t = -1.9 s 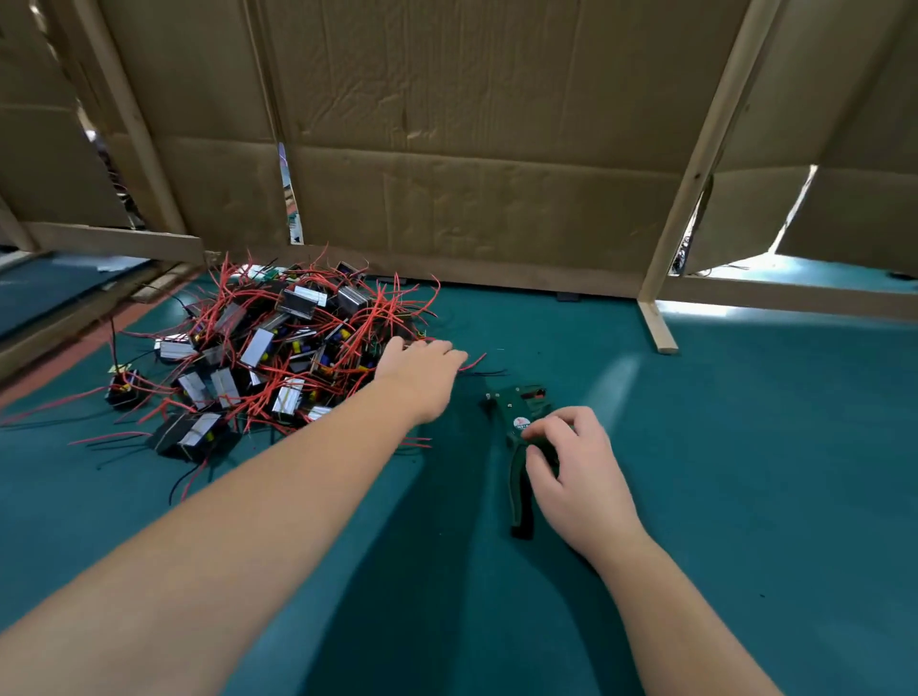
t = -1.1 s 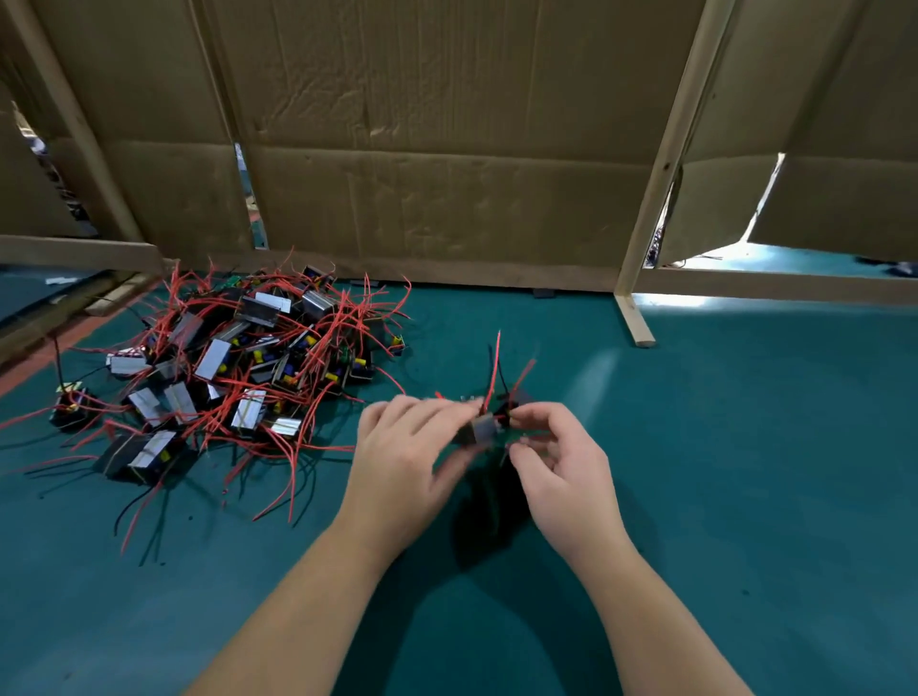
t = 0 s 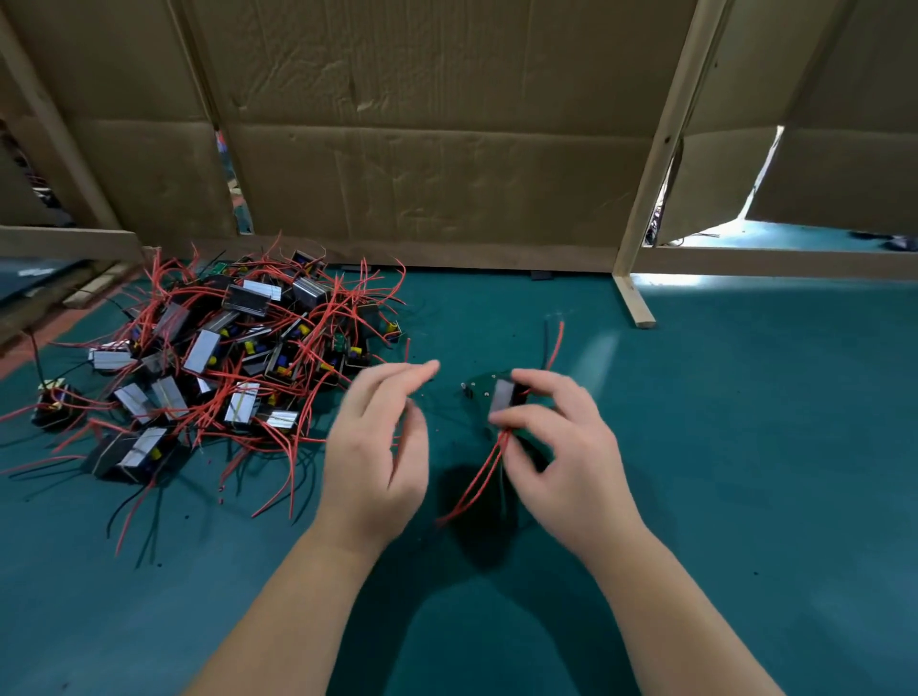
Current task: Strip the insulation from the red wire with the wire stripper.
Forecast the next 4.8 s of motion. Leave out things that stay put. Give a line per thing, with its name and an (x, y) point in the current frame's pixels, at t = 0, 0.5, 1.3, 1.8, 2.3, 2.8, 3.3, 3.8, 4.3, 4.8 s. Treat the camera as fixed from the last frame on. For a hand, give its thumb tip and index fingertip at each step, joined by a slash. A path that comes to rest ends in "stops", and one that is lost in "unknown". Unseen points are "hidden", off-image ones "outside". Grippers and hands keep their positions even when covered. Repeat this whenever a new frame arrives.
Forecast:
green wire stripper: (495, 416) (495, 416) (521, 378) (475, 423) (476, 433) (513, 409) (469, 429) (468, 432) (514, 407) (599, 375)
small black and silver module with red wires: (505, 397) (383, 403) hidden hidden hidden hidden hidden hidden (382, 431) (560, 364)
left hand: (411, 405)/(435, 359) (426, 385)/(417, 406) (408, 387)/(425, 379) (408, 382)/(410, 381) (412, 391)/(411, 388) (398, 365)/(412, 402) (384, 366)/(390, 383) (395, 371)/(401, 383) (380, 363)/(424, 377) (376, 392)/(376, 374)
right hand: (511, 434)/(497, 417) (475, 453)/(523, 417) (538, 482)/(473, 431) (502, 526)/(425, 475) (453, 504)/(434, 501) (496, 454)/(455, 455) (469, 493)/(420, 497) (450, 491)/(426, 504) (491, 445)/(454, 447) (558, 420)/(554, 404)

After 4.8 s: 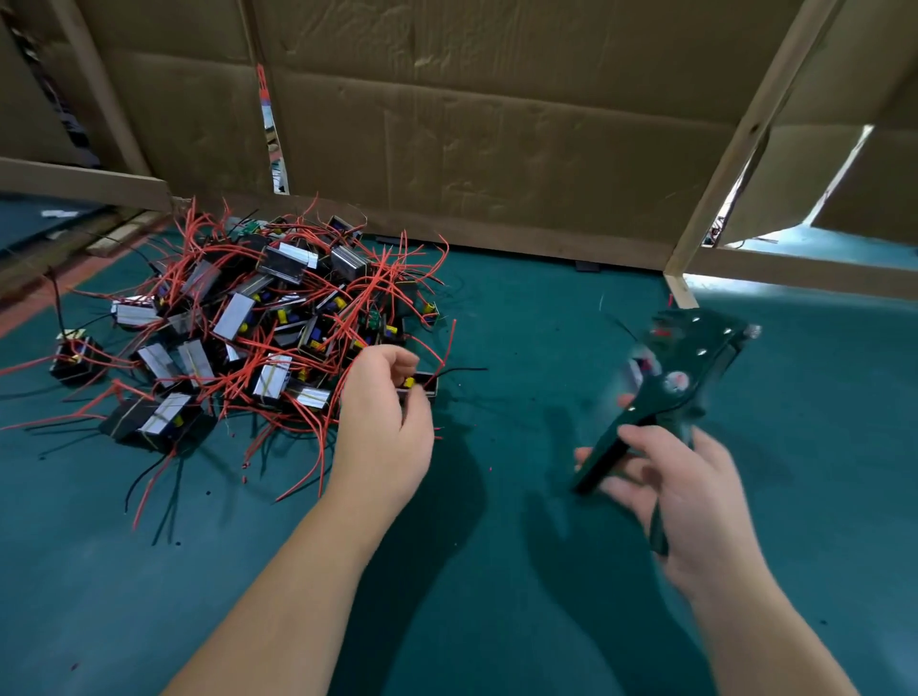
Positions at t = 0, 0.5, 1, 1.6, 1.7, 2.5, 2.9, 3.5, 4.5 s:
green wire stripper: (671, 387) (708, 378) (570, 422) (559, 430) (556, 430) (557, 438) (569, 427) (549, 438) (630, 399)
small black and silver module with red wires: (640, 373) (697, 411) (763, 455) stops
small black and silver module with red wires: (416, 385) (436, 389) (462, 426) hidden hidden hidden hidden hidden (573, 392)
left hand: (417, 380)/(419, 360) (454, 384)/(438, 377) (467, 374)/(480, 344) (468, 371)/(478, 367) (470, 373)/(478, 373) (476, 386)/(483, 378) (460, 374)/(475, 407) (461, 376)/(463, 405) (453, 364)/(519, 411)
right hand: (617, 431)/(613, 413) (650, 427)/(666, 444) (553, 493)/(505, 462) (558, 494)/(487, 478) (553, 496)/(483, 478) (525, 477)/(505, 501) (549, 452)/(505, 469) (532, 492)/(487, 498) (594, 446)/(550, 387)

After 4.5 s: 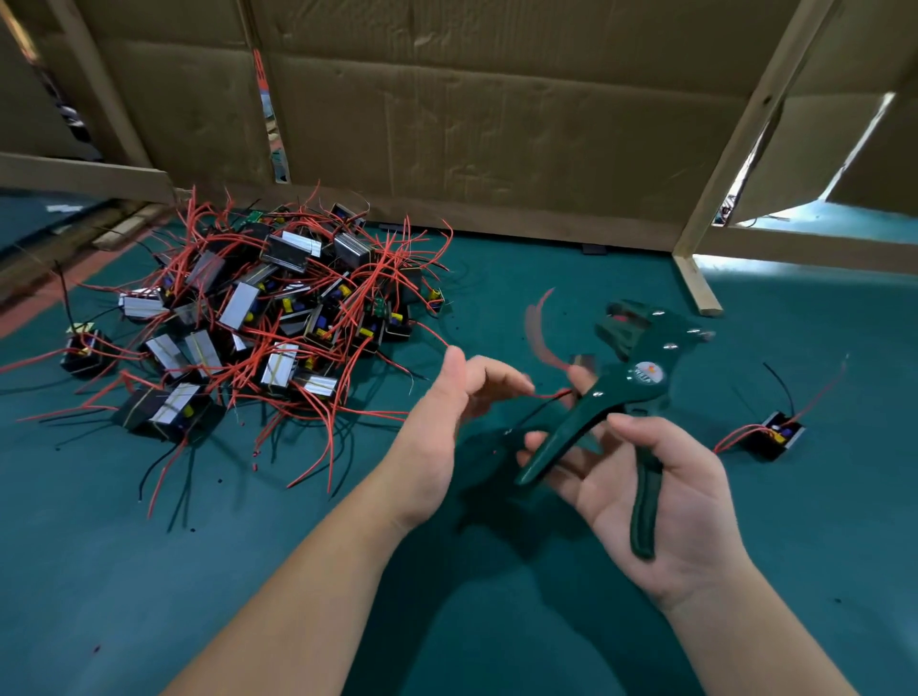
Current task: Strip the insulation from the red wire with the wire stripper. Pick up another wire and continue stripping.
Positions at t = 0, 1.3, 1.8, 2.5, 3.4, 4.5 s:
green wire stripper: (641, 379) (625, 377) (543, 452) (556, 416) (581, 407) (542, 414)
small black and silver module with red wires: (582, 372) (739, 417) stops
small black and silver module with red wires: hidden hidden (487, 446) hidden hidden (489, 407)
left hand: (460, 347)/(527, 394) (556, 463)/(535, 450) (495, 382)/(519, 397) (475, 358)/(471, 364) (451, 341)/(471, 375) (416, 335)/(481, 315)
right hand: (604, 427)/(558, 369) (645, 430)/(539, 389) (551, 529)/(467, 487) (547, 478)/(479, 456) (567, 450)/(516, 451) (526, 466)/(465, 450)

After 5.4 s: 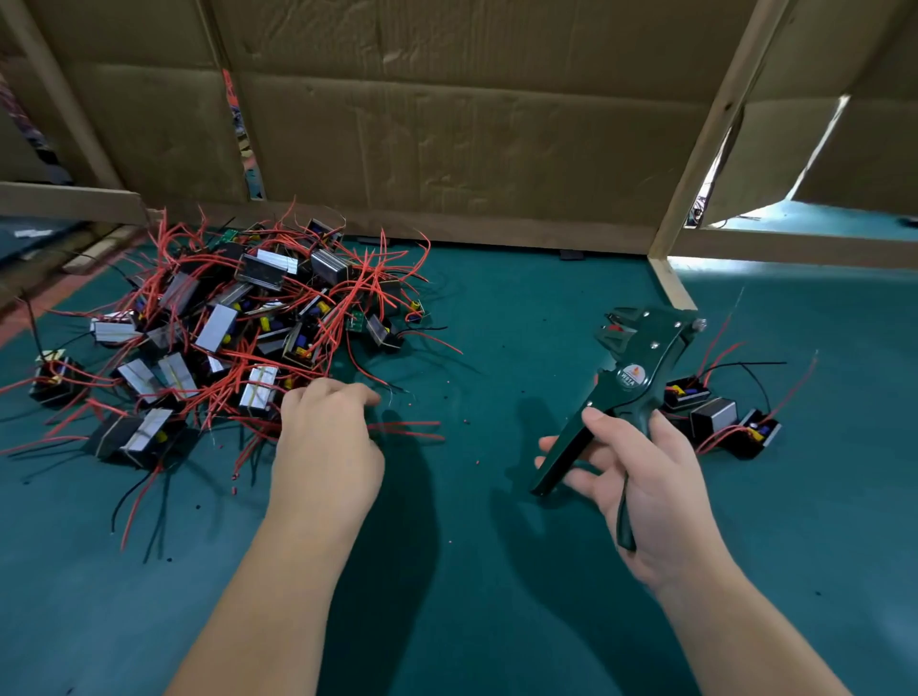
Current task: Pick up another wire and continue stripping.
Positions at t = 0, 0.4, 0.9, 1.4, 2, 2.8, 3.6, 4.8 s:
green wire stripper: (630, 382) (616, 385) (594, 386) (557, 409) (532, 425) (558, 420) (526, 435) (634, 393)
small black and silver module with red wires: hidden hidden (518, 388) (431, 418) (414, 439) (436, 448) hidden (719, 397)
left hand: (339, 438)/(370, 391) (423, 381)/(426, 357) (450, 418)/(491, 415) (426, 355)/(457, 339) (441, 375)/(457, 373) (452, 373)/(454, 413) (441, 377)/(437, 403) (360, 399)/(368, 360)
right hand: (579, 415)/(592, 415) (582, 416)/(548, 392) (605, 427)/(505, 384) (568, 457)/(471, 412) (543, 481)/(464, 475) (544, 427)/(516, 470) (531, 490)/(474, 502) (584, 419)/(598, 424)

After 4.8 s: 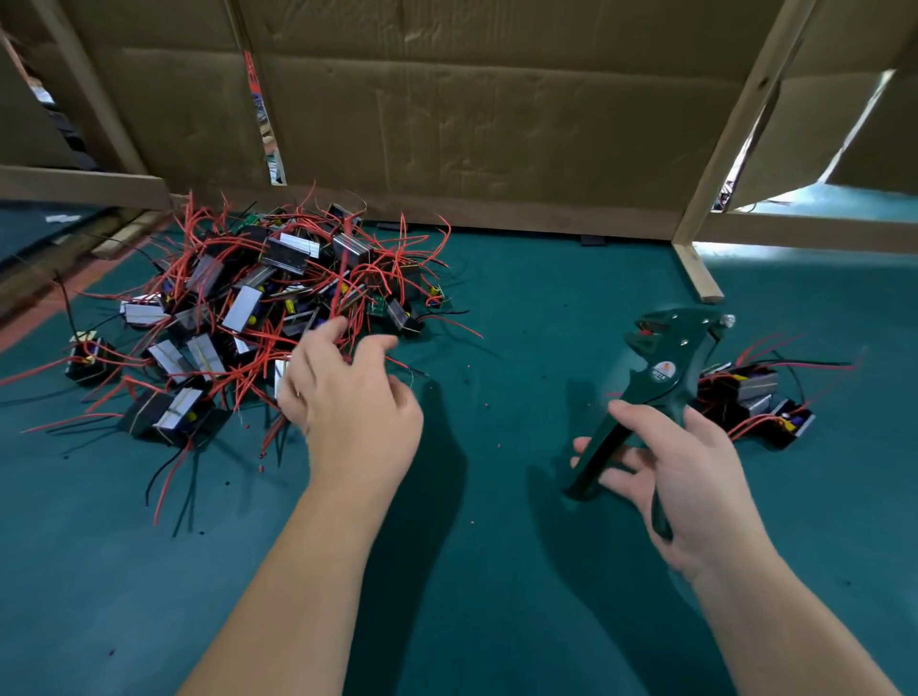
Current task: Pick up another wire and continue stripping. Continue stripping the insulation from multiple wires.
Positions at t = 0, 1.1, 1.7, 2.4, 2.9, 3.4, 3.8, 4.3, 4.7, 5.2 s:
green wire stripper: (661, 377) (616, 366) (598, 371) (531, 414) (613, 378) (601, 390) (581, 408) (574, 417) stops
small black and silver module with red wires: (752, 382) (731, 376) stops
small black and silver module with red wires: hidden (509, 349) (517, 393) (471, 446) (453, 459) (430, 468) (415, 463) (413, 468) (416, 467) (423, 468)
left hand: (383, 382)/(390, 343) (482, 378)/(529, 382) (475, 330)/(486, 334) (433, 327)/(449, 313) (509, 389)/(524, 397) (486, 355)/(497, 337) (469, 345)/(471, 348) (470, 359)/(478, 361) stops
right hand: (609, 404)/(624, 409) (630, 407)/(534, 354) (601, 437)/(511, 377) (522, 498)/(464, 435) (583, 443)/(517, 384) (585, 455)/(514, 405) (583, 475)/(508, 439) (560, 485)/(516, 465) (565, 477)/(517, 471) (571, 485)/(516, 468)

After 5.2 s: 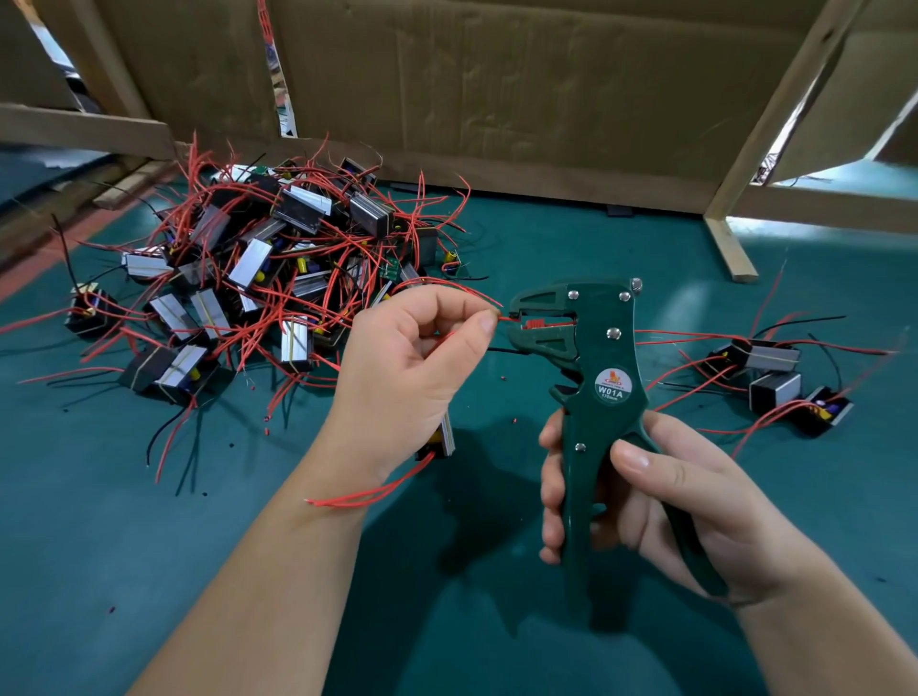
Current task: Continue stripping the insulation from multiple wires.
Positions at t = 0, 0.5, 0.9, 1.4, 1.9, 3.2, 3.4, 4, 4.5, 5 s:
green wire stripper: (608, 392) (609, 387) (611, 390) (619, 382) (595, 381) (621, 383) (632, 367) (702, 342) (678, 349) (682, 345)
small black and silver module with red wires: (438, 438) (455, 442) (455, 441) (423, 453) (426, 418) (431, 433) (455, 434) (651, 354) (654, 354) hidden
small black and silver module with red wires: (390, 297) (390, 297) (390, 297) (390, 297) (390, 297) (390, 297) (390, 297) (390, 297) (449, 305) (511, 313)
left hand: (490, 317)/(500, 319) (501, 314)/(511, 319) (498, 313)/(512, 316) (508, 335)/(507, 367) (486, 324)/(488, 312) (457, 289)/(494, 302) (460, 304)/(501, 322) (363, 300)/(386, 291) (399, 341)/(430, 289) (467, 302)/(474, 278)
right hand: (606, 464)/(538, 442) (589, 464)/(531, 431) (603, 438)/(539, 439) (585, 389)/(553, 442) (610, 439)/(530, 426) (591, 391)/(558, 447) (636, 395)/(546, 401) (641, 365)/(637, 362) (647, 375)/(638, 387) (663, 379)/(590, 348)

